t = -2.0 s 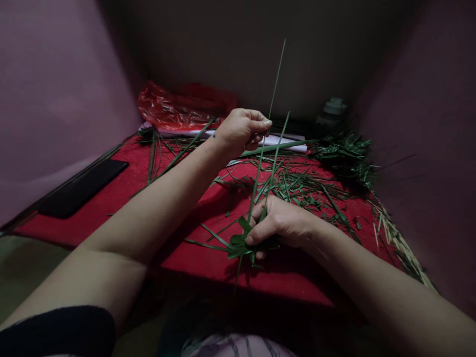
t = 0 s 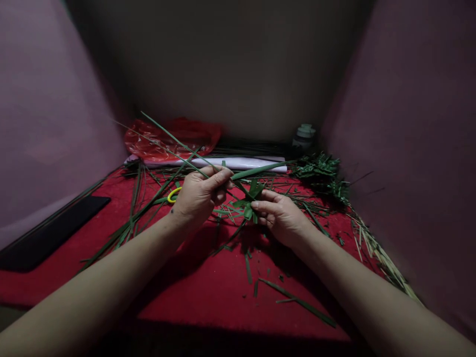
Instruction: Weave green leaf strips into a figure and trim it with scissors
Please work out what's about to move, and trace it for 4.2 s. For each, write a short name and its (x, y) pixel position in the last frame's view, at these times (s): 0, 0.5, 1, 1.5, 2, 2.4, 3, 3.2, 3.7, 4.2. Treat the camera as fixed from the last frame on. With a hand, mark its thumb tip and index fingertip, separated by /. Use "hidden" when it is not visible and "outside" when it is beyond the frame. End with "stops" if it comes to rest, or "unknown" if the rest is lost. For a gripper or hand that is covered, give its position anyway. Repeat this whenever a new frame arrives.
woven green leaf figure: (250, 202) (253, 204) (256, 202) (256, 205) (254, 210) (253, 209) (252, 212) (251, 211) (255, 211) (263, 203)
left hand: (233, 173)/(232, 177) (236, 179)/(234, 184) (240, 183)/(241, 190) (249, 190)/(248, 187) (252, 200)/(249, 204) (251, 200)/(245, 205) (252, 202)/(252, 206) (252, 201)/(252, 205) (253, 203)/(252, 207) (243, 184)/(236, 195)
right hand: (253, 205)/(252, 195) (255, 202)/(262, 201) (258, 200)/(266, 196) (256, 203)/(257, 196) (257, 207)/(264, 204) (256, 205)/(259, 200) (253, 210)/(255, 204) (254, 209)/(255, 200) (257, 207)/(261, 205) (265, 195)/(266, 194)

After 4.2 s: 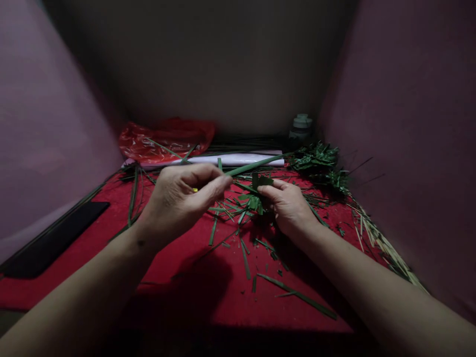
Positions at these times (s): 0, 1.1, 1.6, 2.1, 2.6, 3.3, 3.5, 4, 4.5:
right hand: (258, 189)/(260, 188) (255, 194)/(257, 196) (256, 195)/(261, 197) (254, 198)/(260, 203) (256, 196)/(251, 191) (256, 197)/(258, 198) (256, 197)/(257, 198) (255, 197)/(252, 197) (256, 198)/(250, 197)

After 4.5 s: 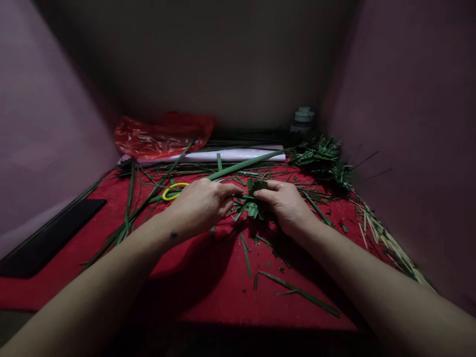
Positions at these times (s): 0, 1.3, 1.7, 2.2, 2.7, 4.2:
woven green leaf figure: (253, 200) (252, 200) (252, 201) (252, 205) (245, 215) (248, 208)
left hand: (232, 198)/(242, 194) (228, 199)/(240, 196) (227, 199)/(238, 197) (230, 201)/(235, 202) (233, 207)/(234, 212) (229, 204)/(241, 199)
right hand: (257, 195)/(251, 194) (253, 193)/(258, 194) (251, 195)/(262, 194) (250, 198)/(257, 199) (245, 207)/(242, 205) (252, 201)/(252, 198)

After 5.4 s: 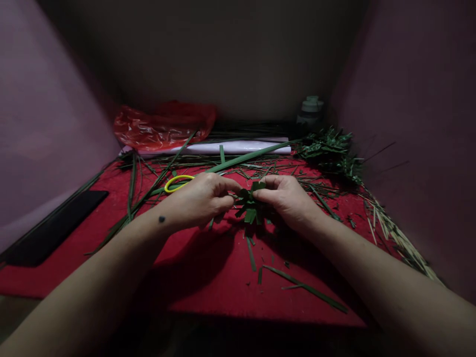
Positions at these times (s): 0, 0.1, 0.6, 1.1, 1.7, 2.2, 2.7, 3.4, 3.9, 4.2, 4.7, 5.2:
woven green leaf figure: (251, 202) (251, 202) (250, 203) (250, 206) (248, 212) (247, 214) (247, 212) (248, 214) (247, 213) (250, 209) (251, 204) (249, 203)
left hand: (231, 201)/(246, 200) (234, 202)/(246, 204) (232, 199)/(243, 205) (227, 200)/(244, 198) (230, 201)/(242, 203) (230, 201)/(242, 203) (227, 202)/(241, 202) (228, 203)/(239, 206) (234, 207)/(240, 208) (232, 204)/(243, 203) (234, 200)/(246, 198) (236, 200)/(246, 200)
right hand: (256, 195)/(255, 197) (256, 195)/(256, 198) (256, 196)/(254, 197) (256, 198)/(253, 199) (252, 206)/(246, 204) (252, 207)/(247, 205) (251, 207)/(247, 204) (252, 209)/(247, 209) (251, 208)/(246, 207) (253, 203)/(250, 200) (256, 196)/(261, 194) (256, 197)/(265, 194)

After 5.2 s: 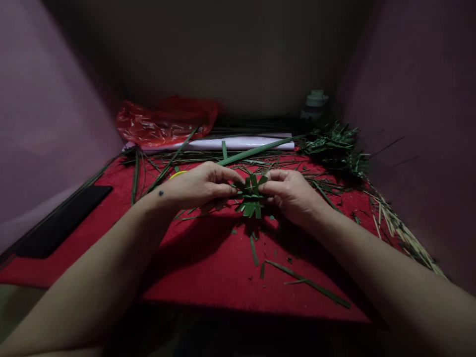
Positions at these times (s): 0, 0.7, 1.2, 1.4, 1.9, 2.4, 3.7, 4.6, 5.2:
left hand: (238, 194)/(248, 195) (236, 194)/(248, 193) (238, 195)/(249, 195) (239, 196)/(250, 196) (240, 193)/(249, 192) (240, 192)/(250, 191) (246, 194)/(256, 191) (250, 190)/(258, 187) (241, 192)/(251, 189)
right hand: (259, 191)/(268, 189) (261, 191)/(270, 191) (260, 191)/(263, 192) (261, 191)/(260, 192) (261, 191)/(264, 192) (261, 189)/(270, 188) (261, 188)/(259, 190) (260, 186)/(261, 189) (258, 188)/(263, 191)

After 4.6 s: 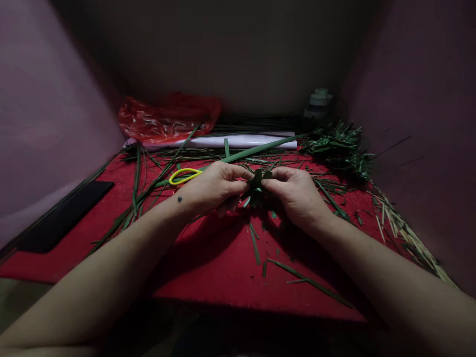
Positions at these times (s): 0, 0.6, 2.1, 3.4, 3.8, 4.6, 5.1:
left hand: (253, 188)/(260, 186) (244, 190)/(253, 187) (247, 191)/(247, 189) (252, 184)/(252, 188) (256, 185)/(252, 193) (254, 186)/(254, 194) (249, 188)/(250, 196)

